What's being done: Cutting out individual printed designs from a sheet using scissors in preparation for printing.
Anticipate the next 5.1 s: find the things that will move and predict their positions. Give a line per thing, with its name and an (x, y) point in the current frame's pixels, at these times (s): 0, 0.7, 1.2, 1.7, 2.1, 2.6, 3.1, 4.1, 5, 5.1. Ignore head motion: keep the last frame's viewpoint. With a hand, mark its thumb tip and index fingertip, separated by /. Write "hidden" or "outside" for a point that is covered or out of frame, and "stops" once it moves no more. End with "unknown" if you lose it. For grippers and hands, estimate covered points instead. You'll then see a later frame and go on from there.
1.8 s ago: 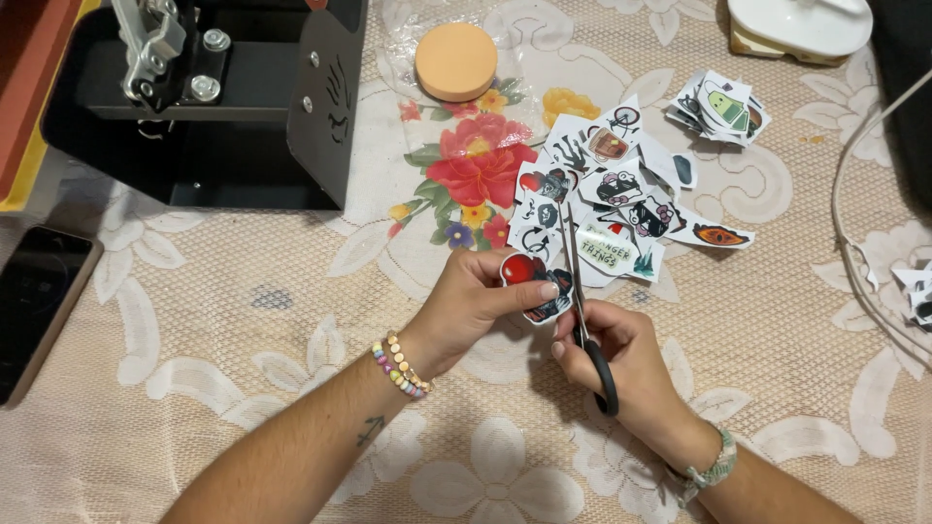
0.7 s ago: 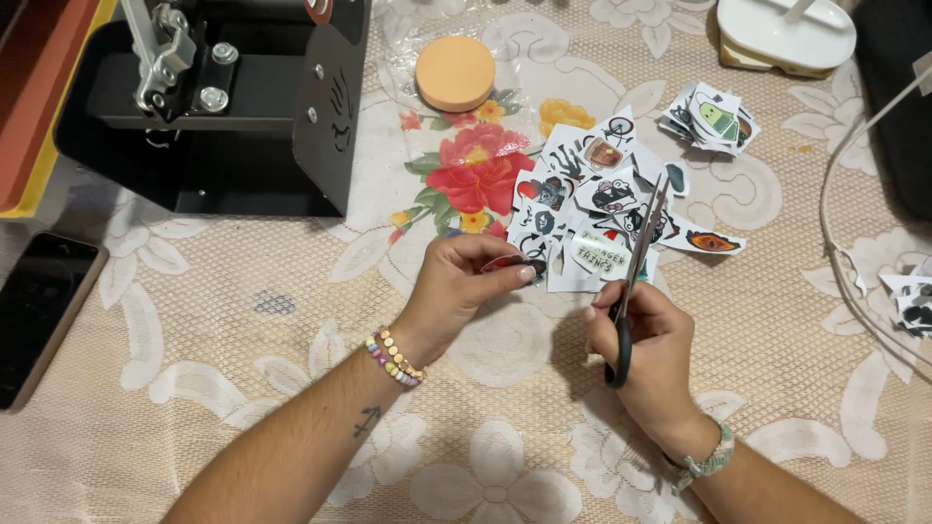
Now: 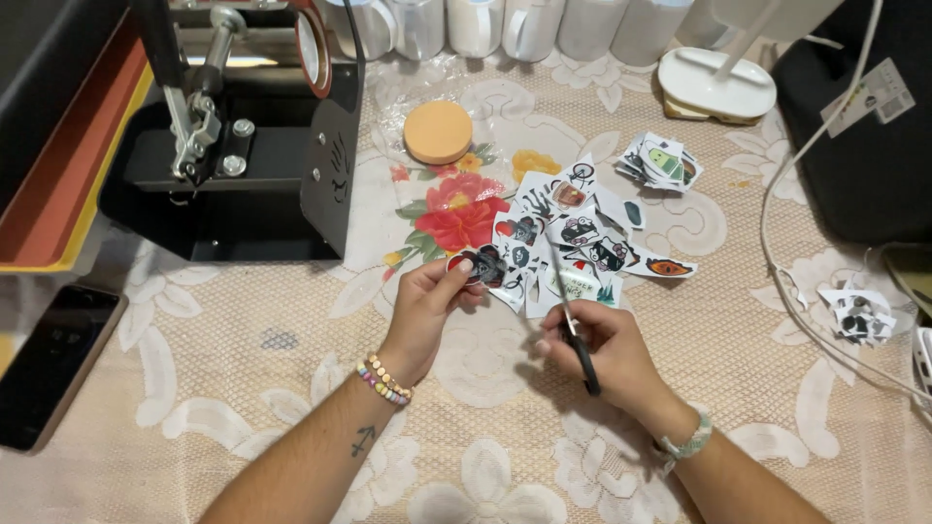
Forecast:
black-handled scissors: (569, 323) (563, 419) (561, 423) (566, 434) stops
red balloon and dark figure sticker: (478, 266) (482, 270) (478, 271) (480, 274) (481, 273) (481, 275) (480, 275) (482, 279) (478, 219) (476, 216)
white paper offcut: (537, 303) (537, 303) (537, 303) (537, 303) (545, 305) (577, 315) (927, 338) (866, 338) stops
left hand: (470, 263)/(483, 272) (476, 269)/(475, 272) (473, 273)/(475, 265) (474, 272)/(476, 268) (472, 276)/(471, 264) (473, 275)/(474, 263) (474, 276)/(473, 272) (484, 281)/(480, 271) (432, 217)/(439, 215) (435, 219)/(443, 220)
right hand: (531, 347)/(539, 321) (585, 431)/(561, 412) (582, 430)/(560, 420) (588, 367)/(575, 347) (573, 318)/(575, 305) (616, 326)/(608, 319) outside (505, 301)/(506, 309) (503, 232)/(495, 238) (504, 229)/(490, 232)

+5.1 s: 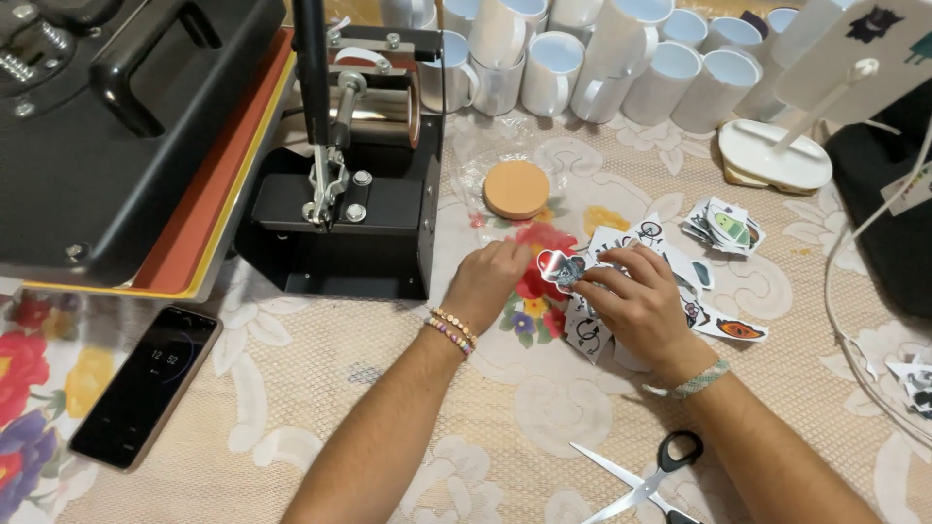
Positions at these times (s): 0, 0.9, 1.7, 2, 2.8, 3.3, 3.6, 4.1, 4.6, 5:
black-handled scissors: (645, 489) (645, 489) (645, 489) (645, 489) (645, 489) (645, 489) (645, 489) (639, 487) (689, 497) (665, 387)
red balloon and dark figure sticker: (561, 268) (539, 235) hidden hidden (534, 233) (537, 226) stops
left hand: (509, 265)/(519, 267) (515, 258)/(534, 237) (514, 253)/(526, 239) (513, 258)/(517, 251) (505, 258)/(530, 232) (510, 257)/(530, 228) (519, 261)/(531, 254) (538, 264)/(546, 254) (594, 361)/(597, 313) (591, 357)/(588, 322)
right hand: (585, 282)/(573, 284) (561, 249)/(552, 246) (582, 269)/(573, 263) (601, 257)/(593, 262) (537, 263)/(531, 243) (529, 248)/(527, 238) (622, 369)/(608, 346) (689, 522)/(646, 468) (728, 522)/(711, 488) (631, 407)/(636, 362)

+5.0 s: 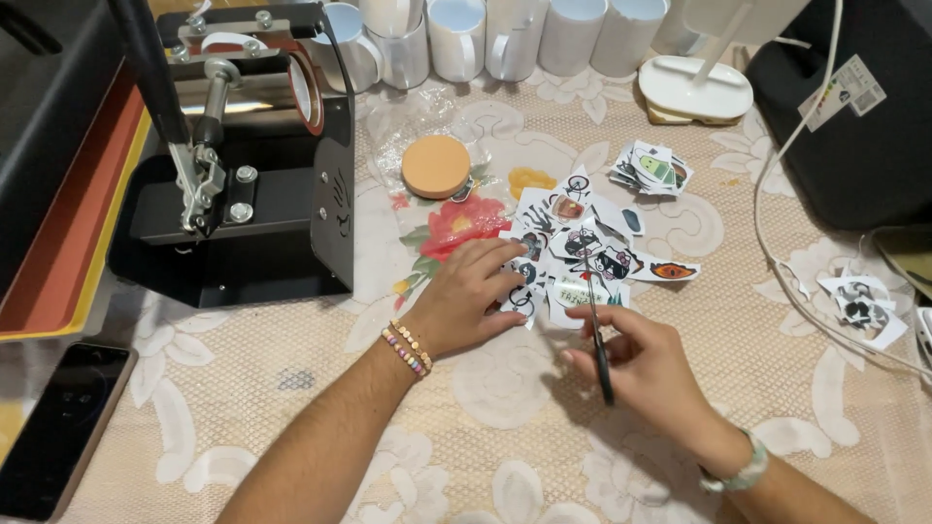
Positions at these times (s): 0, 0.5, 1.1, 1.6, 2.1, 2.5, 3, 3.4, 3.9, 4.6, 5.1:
black-handled scissors: (597, 338) (587, 281) (613, 296) (621, 305) (620, 303) (598, 312) (583, 339) stops
sticker with interlocking black male symbols: (520, 298) (546, 297) (561, 300) (563, 307) (563, 305) (544, 298) (557, 310) (558, 313) (557, 315) stops
left hand: (527, 320)/(520, 285) (547, 296)/(543, 268) (572, 316)/(576, 301) (578, 314)/(576, 318) (554, 309)/(572, 304) (553, 293)/(511, 328) (570, 300)/(520, 340) (570, 304)/(517, 340) (570, 305)/(523, 339) (576, 311)/(546, 342) (575, 314)/(561, 331)
right hand: (564, 363)/(566, 317) (547, 307)/(565, 297) (567, 316)/(588, 315) (570, 324)/(592, 323) (567, 324)/(589, 324) (553, 347)/(568, 338) (546, 371)/(562, 369) (549, 372)/(566, 371) (547, 374)/(564, 370) (551, 375)/(571, 372) (551, 376)/(571, 376)

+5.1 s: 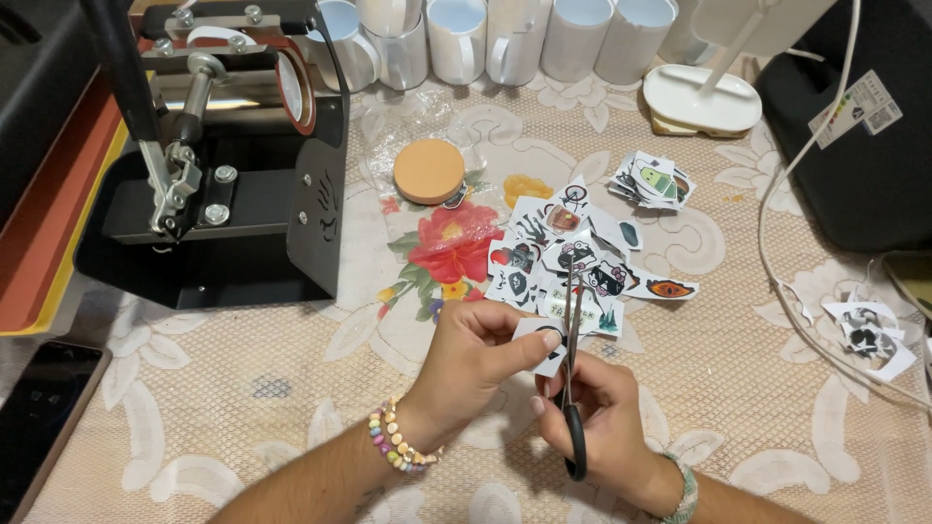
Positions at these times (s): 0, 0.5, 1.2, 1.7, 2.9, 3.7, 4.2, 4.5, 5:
black-handled scissors: (569, 367) (619, 361) (644, 344) (581, 387) stops
sticker with interlocking black male symbols: (540, 344) (545, 359) (564, 345) (555, 344) (557, 342) (556, 344) stops
left hand: (557, 338)/(541, 355) (561, 356)/(559, 358) (569, 355)/(576, 342) (556, 347)/(540, 371) (565, 346)/(540, 384) (568, 349)/(566, 358) (568, 347)/(570, 363) (571, 350)/(564, 375) (564, 359)/(558, 372)
right hand: (531, 400)/(553, 400) (563, 392)/(591, 390) (576, 359)/(610, 367) (532, 422)/(559, 423) (535, 416)/(563, 420) (538, 413)/(565, 417) (538, 408)/(566, 414) (543, 409)/(569, 412) (540, 416)/(562, 416)

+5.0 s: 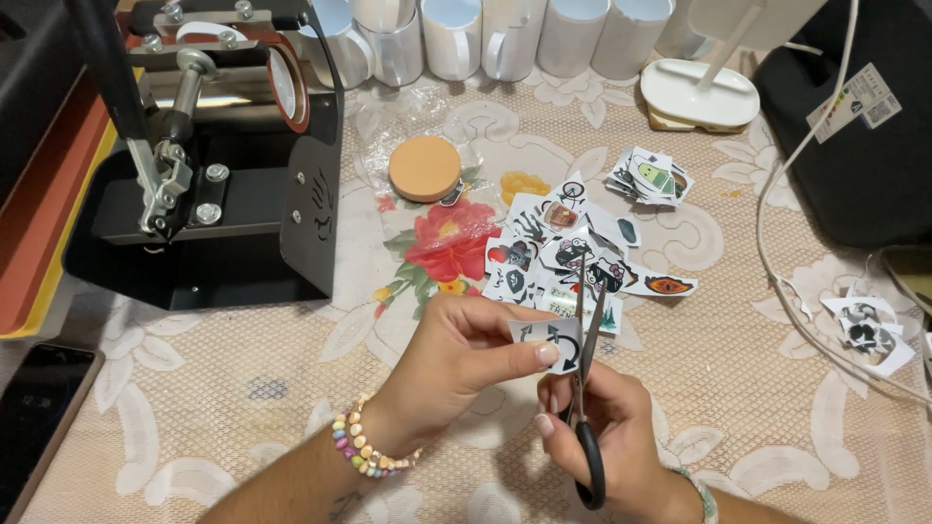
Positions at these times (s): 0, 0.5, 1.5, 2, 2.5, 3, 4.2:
black-handled scissors: (580, 381) (578, 389) (595, 383) (589, 391) (589, 390) (581, 391) (575, 407)
sticker with interlocking black male symbols: (549, 345) (545, 354) (566, 348) (561, 354) (556, 353) (544, 352) (536, 369)
left hand: (563, 359)/(557, 372) (558, 365)/(560, 362) (575, 365)/(555, 410) (569, 367)/(554, 407) (568, 371)/(559, 402) (556, 368)/(539, 396) (542, 390)/(531, 390)
right hand: (539, 417)/(561, 416) (540, 424)/(571, 426) (548, 421)/(573, 426) (543, 425)/(569, 425) (546, 425)/(569, 425) (543, 428)/(562, 425) (538, 452)/(569, 451)

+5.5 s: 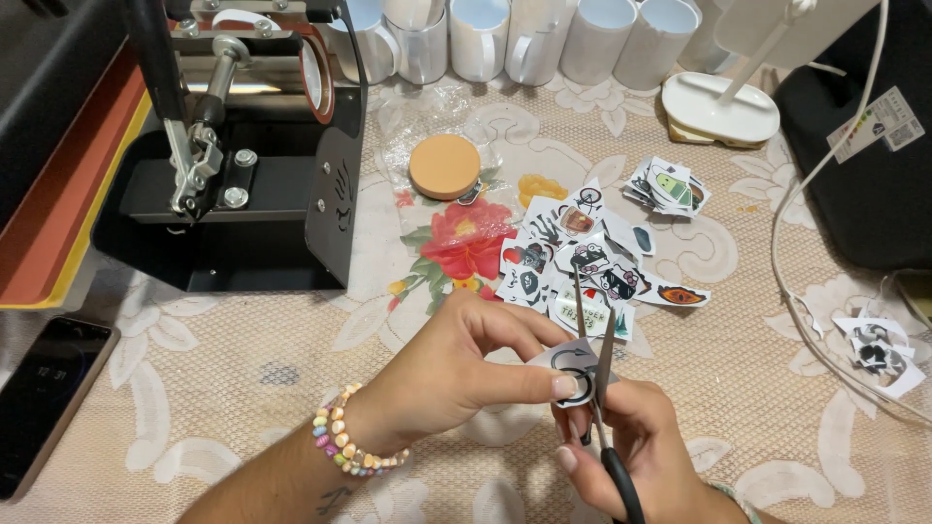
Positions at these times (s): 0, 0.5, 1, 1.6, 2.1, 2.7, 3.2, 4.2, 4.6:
black-handled scissors: (599, 408) (608, 405) (607, 406) (610, 403) (610, 402) (612, 391) (615, 398) stops
sticker with interlocking black male symbols: (569, 373) (581, 372) (582, 374) (579, 362) (577, 360) (585, 351) (584, 365) (576, 360) (575, 357)
left hand: (576, 390)/(560, 397) (596, 394)/(577, 414) (595, 403)/(584, 408) (581, 386)/(566, 385) (579, 381)/(558, 383) (596, 359)/(579, 407) (596, 377)/(580, 400) (591, 375)/(567, 409) (582, 368)/(573, 386)
right hand: (560, 445)/(584, 443) (566, 432)/(582, 430) (565, 433)/(583, 431) (567, 431)/(585, 432) (566, 431)/(587, 432) (564, 424)/(584, 425) (572, 428)/(590, 429) (567, 434)/(586, 435) (564, 433)/(585, 434)

